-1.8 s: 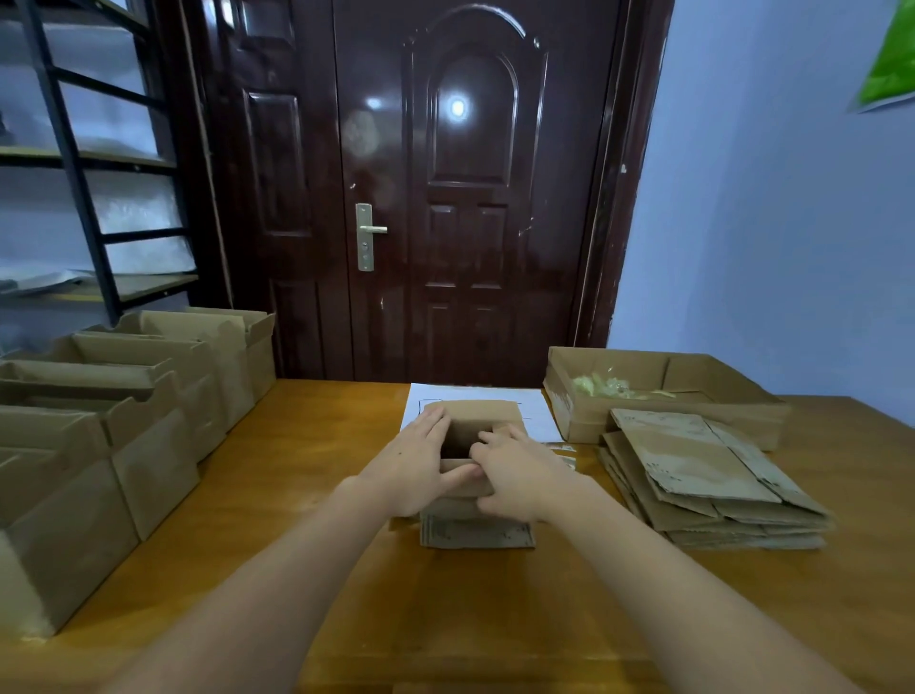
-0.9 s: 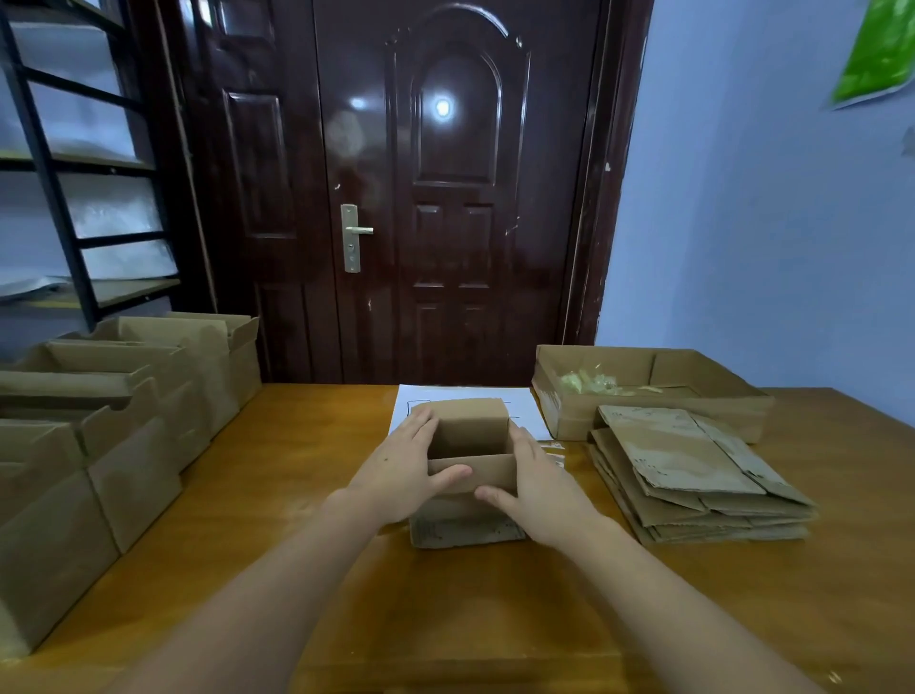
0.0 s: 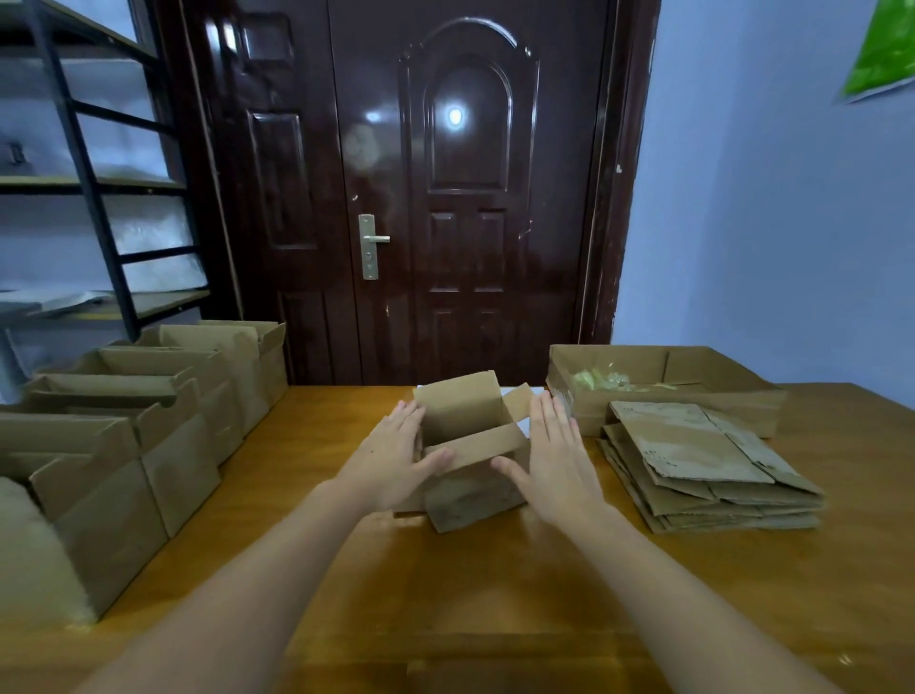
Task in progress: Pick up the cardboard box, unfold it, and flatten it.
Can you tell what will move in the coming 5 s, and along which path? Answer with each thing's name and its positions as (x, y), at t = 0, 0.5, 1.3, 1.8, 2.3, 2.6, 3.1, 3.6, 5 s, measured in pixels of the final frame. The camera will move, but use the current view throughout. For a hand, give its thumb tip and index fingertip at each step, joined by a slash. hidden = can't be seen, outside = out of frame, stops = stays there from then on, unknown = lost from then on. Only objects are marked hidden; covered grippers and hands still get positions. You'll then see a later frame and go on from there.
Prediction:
small brown cardboard box: (472, 452) (476, 450) (497, 444) (484, 439) (487, 439) (481, 456) (480, 516) (477, 517) (701, 422)
left hand: (453, 446)/(423, 397) (453, 462)/(403, 416) (532, 461)/(497, 395) (457, 403)/(430, 370) (464, 464)/(420, 389) (462, 469)/(420, 396) (464, 527)/(434, 474) (467, 521)/(435, 475) (692, 444)/(635, 395)
right hand: (490, 453)/(536, 389) (471, 487)/(520, 426) (466, 468)/(497, 398) (508, 432)/(514, 377) (523, 416)/(573, 368) (510, 473)/(527, 407) (504, 531)/(517, 475) (504, 525)/(528, 483) (716, 428)/(722, 401)

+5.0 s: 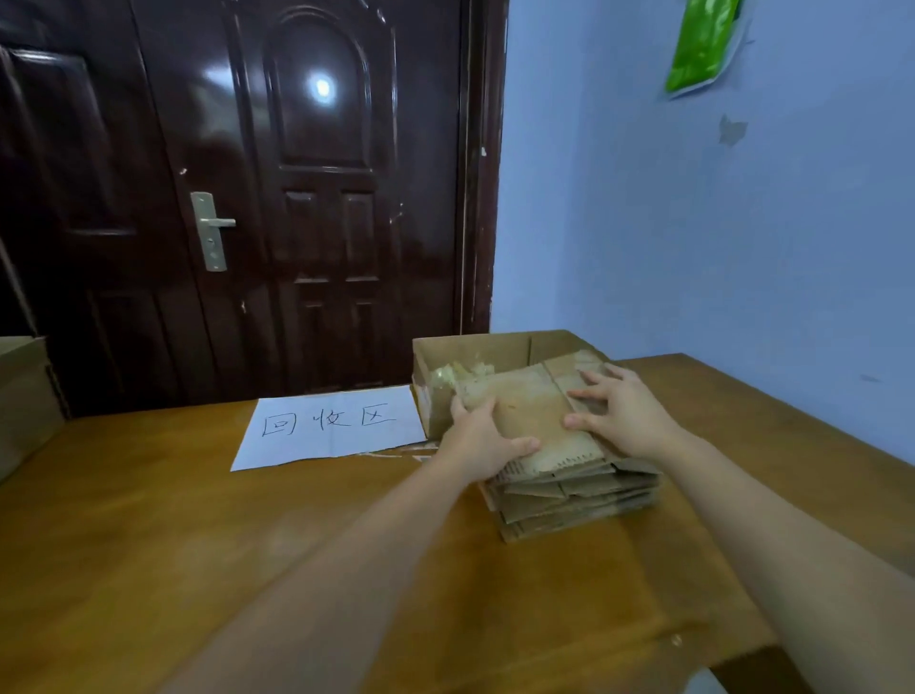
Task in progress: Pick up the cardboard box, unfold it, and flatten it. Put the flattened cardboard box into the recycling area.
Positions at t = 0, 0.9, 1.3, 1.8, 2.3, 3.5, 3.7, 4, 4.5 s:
small brown cardboard box: (543, 419) (547, 459) (548, 459) (540, 461) (540, 451) stops
left hand: (540, 440)/(488, 390) (539, 472)/(517, 439) (538, 473)/(516, 437) (529, 488)/(504, 453) (334, 477)/(315, 423) outside outside outside outside
right hand: (562, 420)/(569, 389) (570, 450)/(565, 433) (570, 449)/(565, 432) (565, 454)/(566, 431) (394, 428)/(386, 397) outside outside outside outside

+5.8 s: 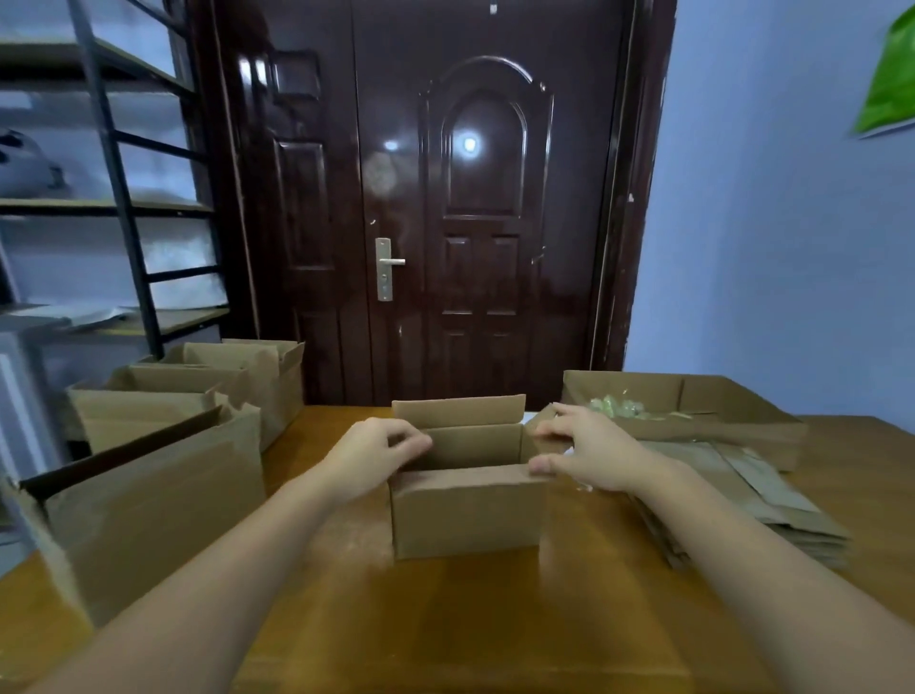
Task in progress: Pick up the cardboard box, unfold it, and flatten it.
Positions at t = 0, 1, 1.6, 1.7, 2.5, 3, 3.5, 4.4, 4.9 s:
cardboard box with yellow sticker: (466, 489) (470, 473) (477, 468) (475, 467) (485, 434) (480, 481) (465, 513) (474, 506) (445, 503)
strip of clear packing tape: hidden hidden hidden hidden (484, 419) (479, 433) (462, 461) (466, 449) (452, 450)
left hand: (431, 437)/(434, 447) (458, 468)/(423, 413) (453, 504)/(366, 448) (450, 513)/(372, 440) (456, 436)/(436, 395) (414, 435)/(406, 421) (459, 512)/(450, 461) (479, 547)/(480, 478) (494, 526)/(487, 481)
right hand: (526, 468)/(526, 440) (501, 453)/(526, 410) (523, 537)/(545, 472) (517, 541)/(549, 461) (527, 425)/(563, 376) (520, 423)/(534, 421) (507, 424)/(507, 416) (524, 515)/(504, 480) (493, 542)/(496, 477)

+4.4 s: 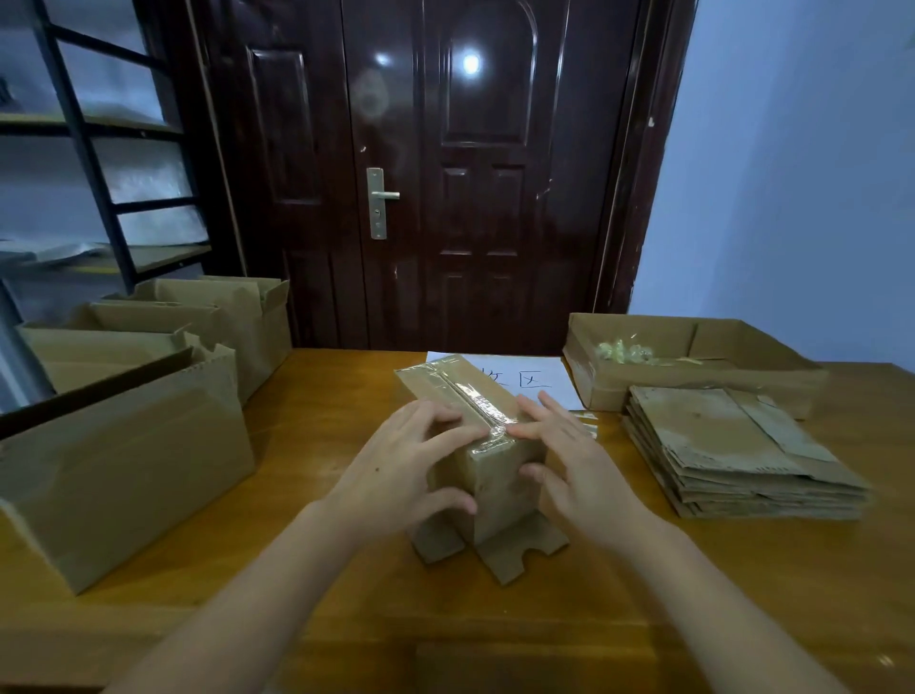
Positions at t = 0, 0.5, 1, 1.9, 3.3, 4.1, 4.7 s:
cardboard box with yellow sticker: (472, 451) (447, 445) (448, 444) (448, 446) (450, 444) (442, 442) (451, 439)
strip of clear packing tape: (465, 395) (449, 396) (446, 398) (445, 397) (447, 395) (442, 392) (456, 392)
left hand: (478, 499)/(480, 426) (494, 476)/(488, 429) (501, 449)/(492, 427) (512, 485)/(495, 429) (501, 484)/(487, 425) (501, 476)/(474, 426) (479, 472)/(461, 419)
right hand: (527, 465)/(506, 428) (493, 493)/(497, 424) (494, 467)/(501, 431) (497, 467)/(497, 457) (510, 445)/(494, 431) (482, 437)/(479, 413) (500, 423)/(494, 421)

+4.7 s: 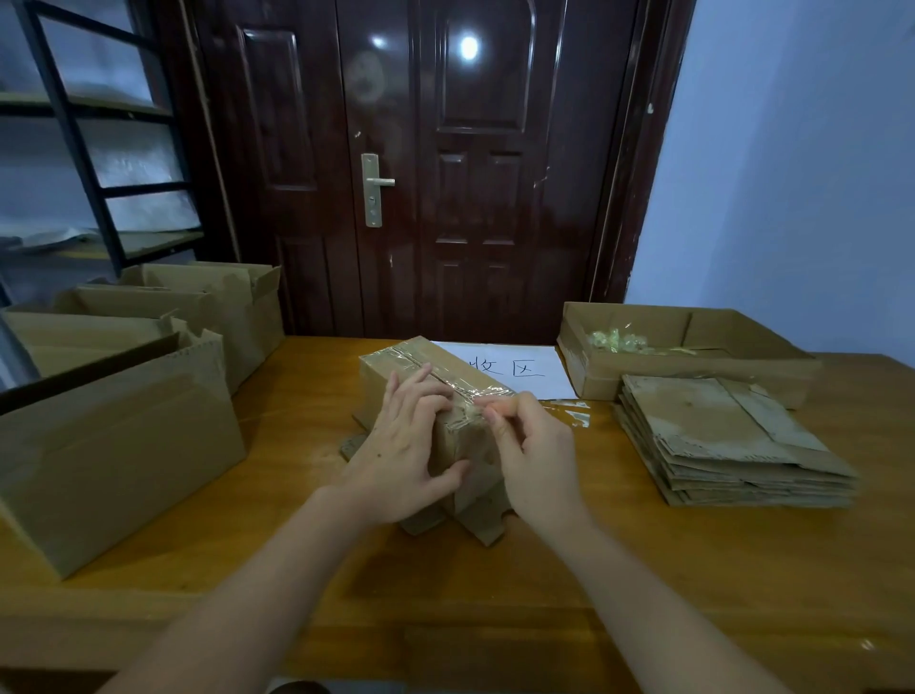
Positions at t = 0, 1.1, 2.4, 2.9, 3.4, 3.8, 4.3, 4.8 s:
left hand: (469, 459)/(451, 406) (459, 459)/(443, 405) (449, 454)/(426, 402) (431, 448)/(398, 383) (467, 430)/(388, 385) (466, 435)/(393, 378) stops
right hand: (490, 411)/(484, 409) (486, 412)/(471, 411) (443, 421)/(440, 424) (437, 401)/(451, 377) (448, 387)/(449, 399) (420, 400)/(420, 395) (418, 401)/(419, 400) (424, 399)/(423, 405)

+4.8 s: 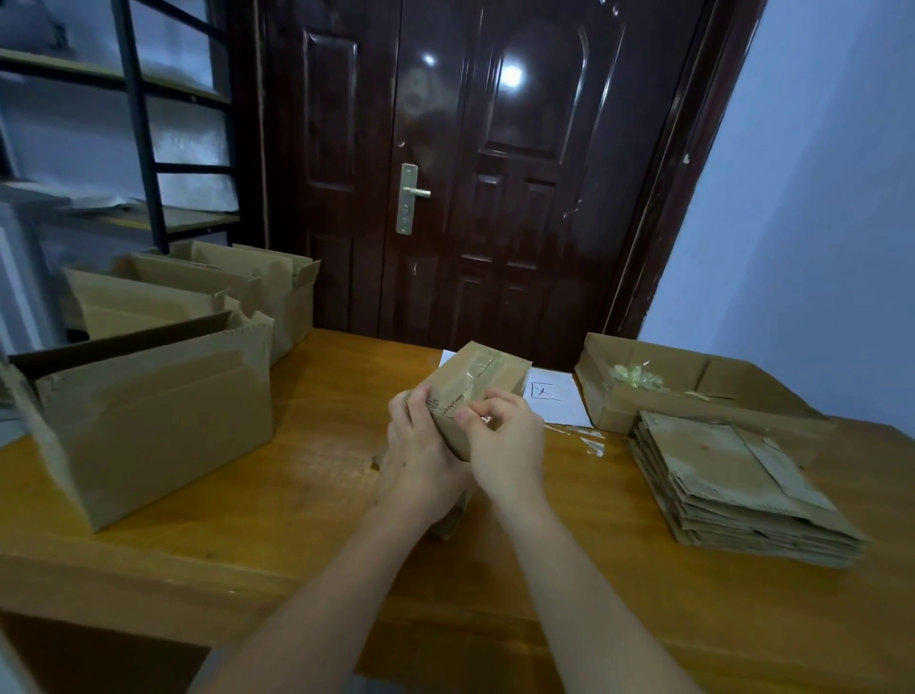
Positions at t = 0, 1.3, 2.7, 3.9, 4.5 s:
cardboard box with yellow sticker: (469, 424) (474, 433) (477, 433) stops
left hand: (490, 448)/(430, 385) (476, 456)/(435, 379) (467, 463)/(435, 374) (460, 472)/(436, 375) (460, 474)/(439, 378)
right hand: (459, 406)/(458, 412) (465, 414)/(467, 401) (479, 413)/(486, 420) (481, 365)/(482, 373) (467, 382)/(475, 392)

